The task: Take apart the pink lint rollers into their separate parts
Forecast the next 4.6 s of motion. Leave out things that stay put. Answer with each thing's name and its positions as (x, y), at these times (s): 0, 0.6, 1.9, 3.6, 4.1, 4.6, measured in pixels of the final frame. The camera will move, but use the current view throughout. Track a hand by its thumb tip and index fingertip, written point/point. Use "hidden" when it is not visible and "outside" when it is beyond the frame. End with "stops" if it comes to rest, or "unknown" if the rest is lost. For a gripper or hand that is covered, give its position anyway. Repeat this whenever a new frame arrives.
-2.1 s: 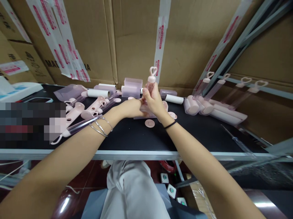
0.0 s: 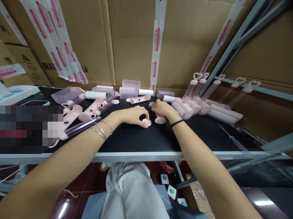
white adhesive roll: (96, 95) (96, 95) (144, 109) (143, 108) (144, 106) (134, 94)
round pink end cap: (146, 122) (137, 101) (144, 93) (146, 97) hidden hidden
round pink end cap: (172, 116) (172, 116) (172, 116) (172, 116) (176, 115) (146, 101)
left hand: (146, 127)/(148, 121) (145, 106)/(142, 99) (147, 105)/(144, 90) (143, 93)/(143, 98) (146, 108)/(149, 97) (130, 87)/(128, 88)
right hand: (153, 109)/(155, 105) (142, 100)/(141, 99) (149, 91)/(143, 89) (170, 118)/(168, 117) (171, 112)/(168, 113) (147, 101)/(148, 100)

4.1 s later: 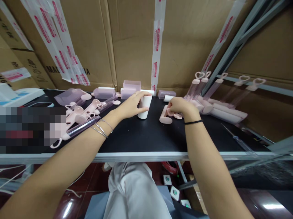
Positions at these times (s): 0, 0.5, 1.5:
white adhesive roll: (145, 106) (135, 95) (142, 102)
round pink end cap: (177, 116) (147, 101) (179, 116)
left hand: (147, 109)/(150, 97) (131, 88)/(129, 88) (145, 99)/(139, 88)
right hand: (173, 112)/(170, 113) (147, 102)/(149, 100) (164, 95)/(165, 97)

